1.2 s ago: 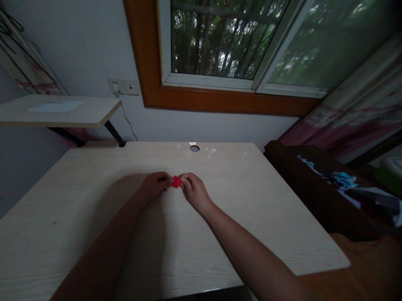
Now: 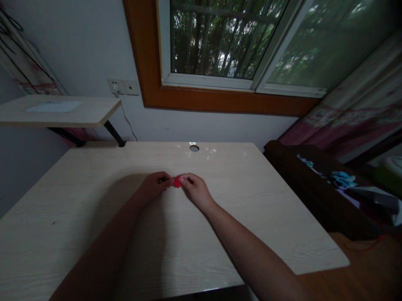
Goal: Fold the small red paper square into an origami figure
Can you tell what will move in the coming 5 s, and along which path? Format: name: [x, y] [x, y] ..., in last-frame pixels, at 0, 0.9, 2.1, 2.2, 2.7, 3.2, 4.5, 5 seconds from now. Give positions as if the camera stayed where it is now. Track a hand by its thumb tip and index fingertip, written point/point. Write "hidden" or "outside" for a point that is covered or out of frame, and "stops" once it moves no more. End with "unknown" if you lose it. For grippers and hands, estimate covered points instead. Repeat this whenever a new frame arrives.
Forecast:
left hand: [173, 181]/[171, 183] [169, 174]/[171, 172] [172, 179]/[173, 175] [172, 179]/[173, 175] [172, 178]/[174, 175] [172, 177]/[172, 176] [174, 181]/[174, 182] [174, 181]/[174, 182]

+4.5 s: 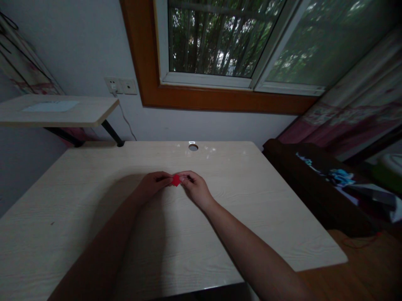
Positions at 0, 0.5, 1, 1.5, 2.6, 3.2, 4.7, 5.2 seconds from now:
left hand: [172, 180]/[173, 181] [172, 180]/[173, 182] [174, 182]/[174, 182] [173, 180]/[172, 181] [172, 178]/[171, 182] [172, 178]/[170, 182] [173, 178]/[171, 180] [172, 177]/[171, 171]

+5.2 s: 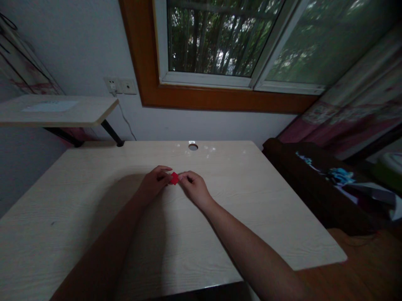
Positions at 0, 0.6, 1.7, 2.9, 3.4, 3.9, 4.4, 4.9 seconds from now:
left hand: [172, 177]/[171, 171] [173, 180]/[172, 182] [171, 177]/[170, 182] [172, 178]/[172, 181] [172, 180]/[170, 182] [172, 180]/[169, 183] [171, 177]/[168, 180] [169, 174]/[168, 179]

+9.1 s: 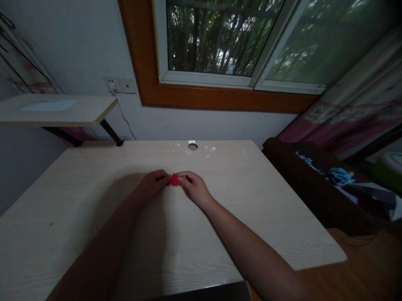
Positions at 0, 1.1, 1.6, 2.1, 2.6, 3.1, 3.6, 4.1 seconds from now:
left hand: [170, 178]/[168, 184] [170, 175]/[168, 182] [172, 178]/[173, 176] [173, 180]/[173, 179] [171, 180]/[173, 179] [172, 181]/[173, 180] [172, 181]/[173, 178] [173, 181]/[174, 183]

